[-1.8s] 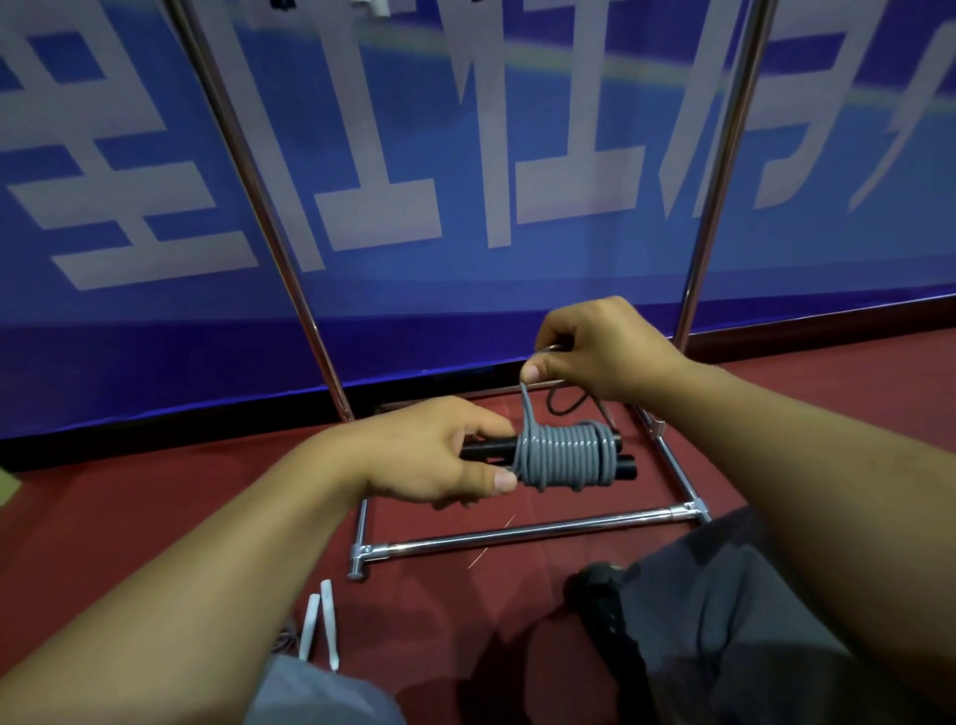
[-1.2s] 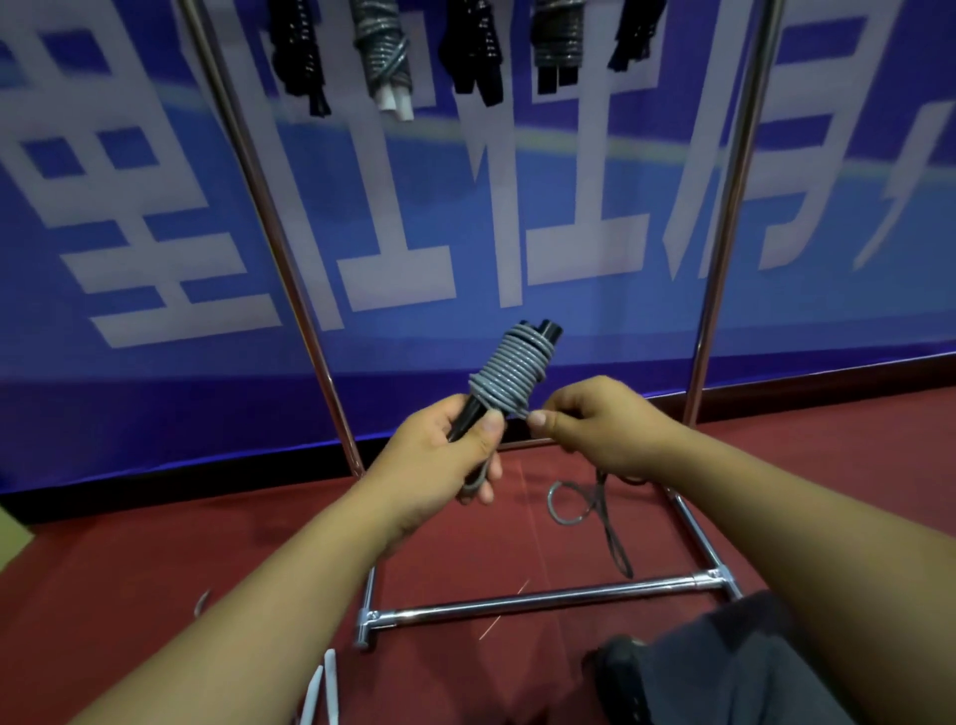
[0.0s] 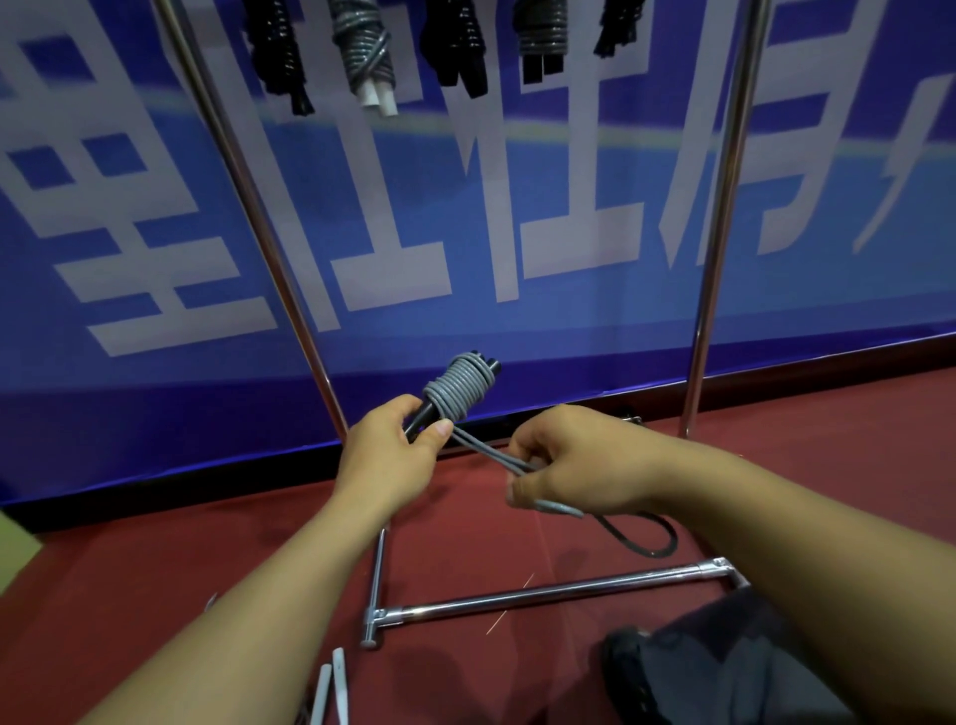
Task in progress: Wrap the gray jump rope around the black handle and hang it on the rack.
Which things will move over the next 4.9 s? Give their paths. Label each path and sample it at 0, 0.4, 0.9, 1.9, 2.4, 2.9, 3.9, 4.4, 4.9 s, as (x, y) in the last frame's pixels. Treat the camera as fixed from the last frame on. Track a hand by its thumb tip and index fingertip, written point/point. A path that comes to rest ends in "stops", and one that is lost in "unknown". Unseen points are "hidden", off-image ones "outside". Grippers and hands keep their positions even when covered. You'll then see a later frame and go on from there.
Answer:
gray jump rope with black handles: (454, 393) (480, 426) (519, 487) (576, 528) (587, 509) (520, 353) (393, 353) (440, 366) (490, 364)
left hand: (444, 418)/(437, 420) (465, 449)/(448, 452) (499, 504)/(486, 505) (545, 548)/(541, 534) (553, 532)/(532, 536) (499, 388)/(512, 415) (396, 376)/(412, 383) (436, 392)/(442, 404) (483, 390)/(494, 406)
right hand: (502, 488)/(522, 489) (522, 451)/(539, 469) (515, 434)/(530, 443) (535, 456)/(554, 449) (534, 434)/(548, 435) (527, 409)/(534, 424) (546, 396)/(540, 428) (574, 387)/(592, 418) (496, 426)/(520, 466)

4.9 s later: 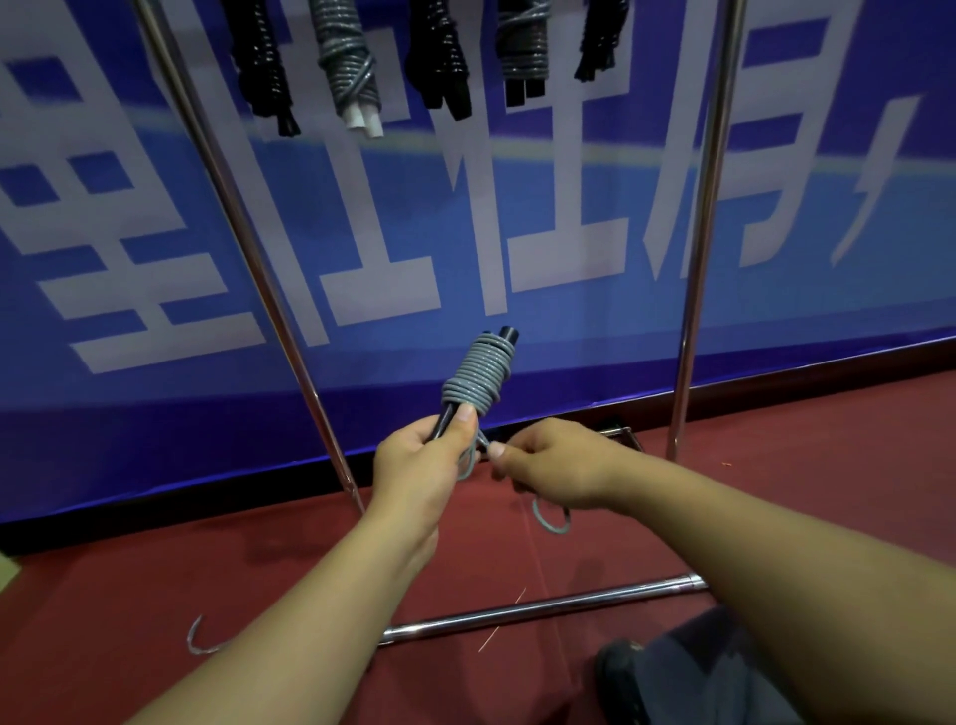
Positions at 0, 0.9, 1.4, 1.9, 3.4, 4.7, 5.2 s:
gray jump rope with black handles: (476, 380) (452, 402) (465, 418) (496, 503) (560, 474) (458, 388) (457, 413)
left hand: (470, 406)/(482, 422) (443, 420)/(446, 437) (450, 432)/(447, 462) (477, 504)/(479, 508) (503, 482)/(505, 502) (427, 400)/(438, 425) (425, 411)/(426, 431)
right hand: (484, 442)/(508, 481) (497, 447)/(526, 462) (474, 445)/(496, 449) (481, 468)/(485, 468) (514, 424)/(522, 431) (468, 474)/(491, 488) (482, 459)/(504, 479)

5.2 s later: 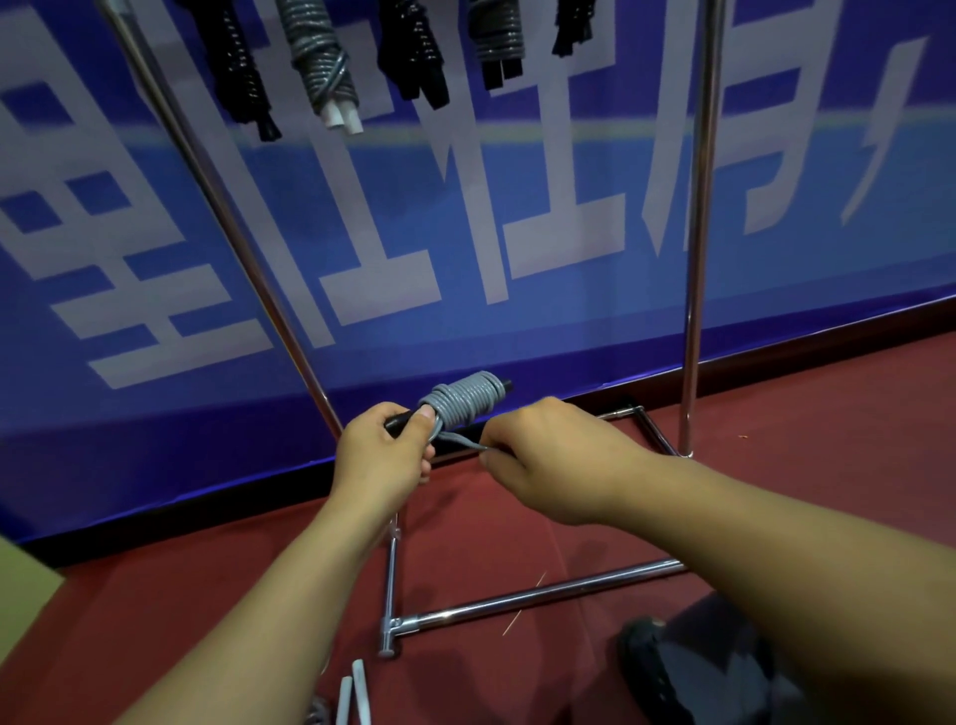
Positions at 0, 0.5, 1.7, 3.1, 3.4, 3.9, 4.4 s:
gray jump rope with black handles: (456, 404) (469, 439) (562, 490) (471, 415) (456, 422) (466, 436) (465, 456)
left hand: (425, 403)/(428, 423) (454, 425)/(441, 449) (529, 465)/(528, 481) (420, 368)/(512, 371) (416, 358)/(496, 380) (464, 362)/(491, 400) (463, 372)/(491, 414)
right hand: (483, 446)/(506, 465) (491, 421)/(497, 432) (515, 418)/(525, 422) (478, 357)/(489, 380) (466, 371)/(476, 398) (477, 374)/(497, 405) (489, 353)/(494, 407)

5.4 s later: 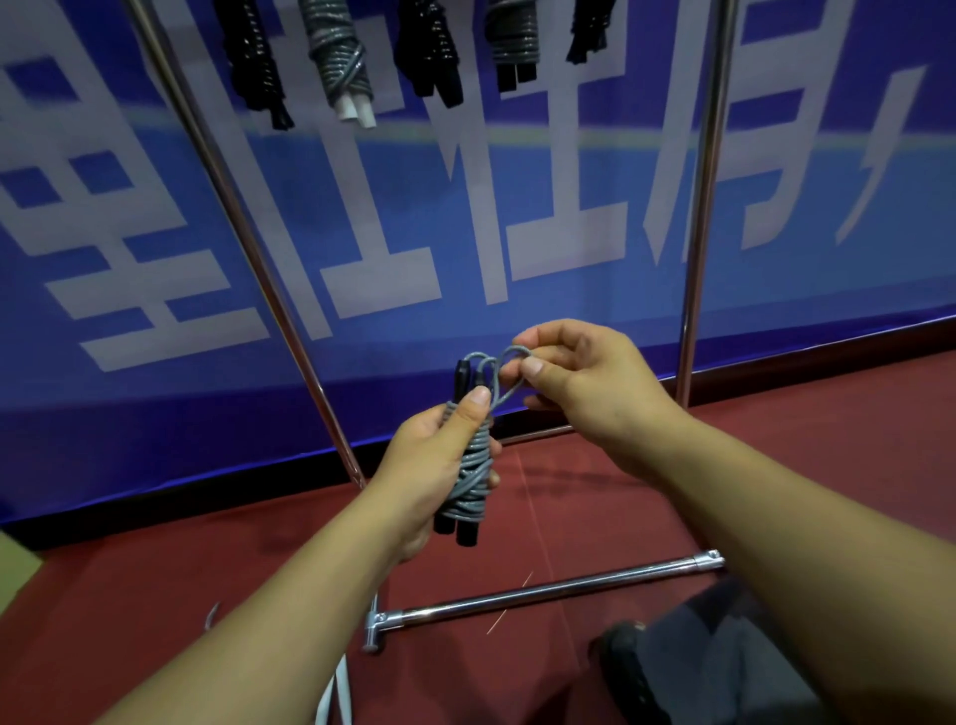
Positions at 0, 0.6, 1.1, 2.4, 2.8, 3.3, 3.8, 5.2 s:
gray jump rope with black handles: (471, 456) (473, 455) (491, 455) (519, 327) (526, 113) outside outside outside
left hand: (487, 389)/(493, 419) (493, 393)/(499, 415) (506, 395)/(518, 420) (562, 307)/(521, 382) (569, 113)/(542, 192) outside outside (301, 473)/(316, 512)
right hand: (521, 363)/(514, 350) (510, 371)/(502, 378) (502, 352)/(499, 367) (590, 266)/(576, 301) (594, 67)/(585, 111) outside outside (395, 437)/(418, 463)

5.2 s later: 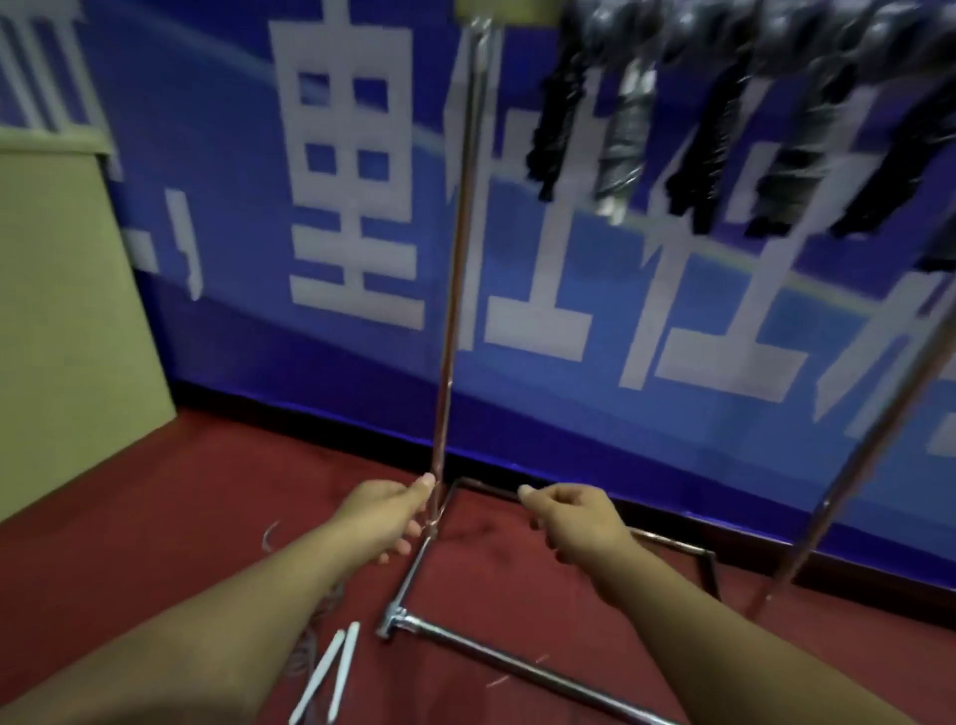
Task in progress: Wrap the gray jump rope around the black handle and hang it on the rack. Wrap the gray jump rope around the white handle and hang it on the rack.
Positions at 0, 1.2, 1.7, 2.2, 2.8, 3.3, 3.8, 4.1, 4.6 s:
gray jump rope with white handles: (329, 673) (326, 669) (414, 549) (633, 523) (677, 534) (611, 534) (664, 545) (659, 556) (633, 527)
left hand: (428, 475)/(424, 513) (329, 689)/(320, 710) (402, 579)/(399, 583) (600, 545)/(607, 549) (593, 497)/(588, 484) (560, 476)/(588, 503) (600, 489)/(564, 514) (636, 523)/(640, 559) (621, 523)/(636, 543)
right hand: (517, 486)/(527, 518) (352, 651)/(315, 694) (450, 540)/(409, 576) (618, 471)/(614, 496) (685, 507)/(681, 507) (604, 543)/(613, 522) (675, 498)/(662, 513) (663, 491)/(665, 511) (658, 475)/(629, 494)

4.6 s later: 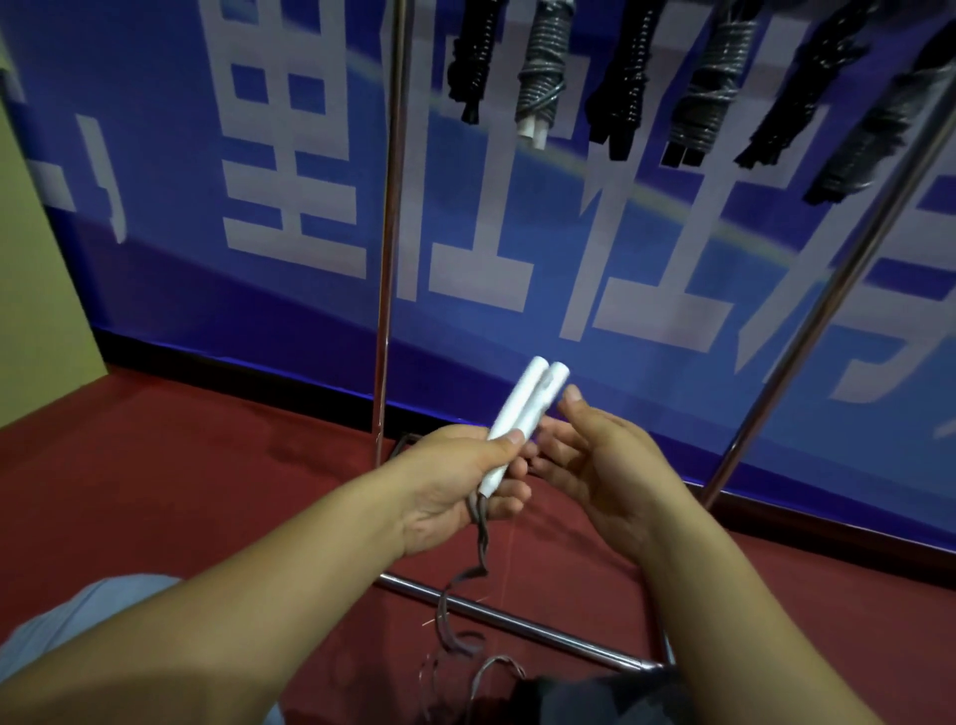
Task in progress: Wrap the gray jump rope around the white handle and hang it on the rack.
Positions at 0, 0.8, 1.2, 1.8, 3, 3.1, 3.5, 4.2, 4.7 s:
gray jump rope with white handles: (521, 420) (425, 360) (357, 350) (468, 428) (519, 486) (518, 480) (508, 427) (550, 491) (518, 423)
left hand: (526, 432)/(539, 451) (449, 372)/(467, 370) (385, 360)/(402, 361) (466, 457)/(471, 465) (524, 493)/(539, 516) (515, 486)/(536, 508) (505, 432)/(521, 467) (539, 511)/(535, 544) (522, 441)/(539, 464)
right hand: (562, 386)/(537, 407) (524, 411)/(482, 497) (528, 440)/(547, 518) (592, 420)/(622, 456) (566, 409)/(549, 427) (575, 403)/(560, 425) (599, 384)/(621, 435) (557, 410)/(585, 446) (516, 440)/(522, 494)

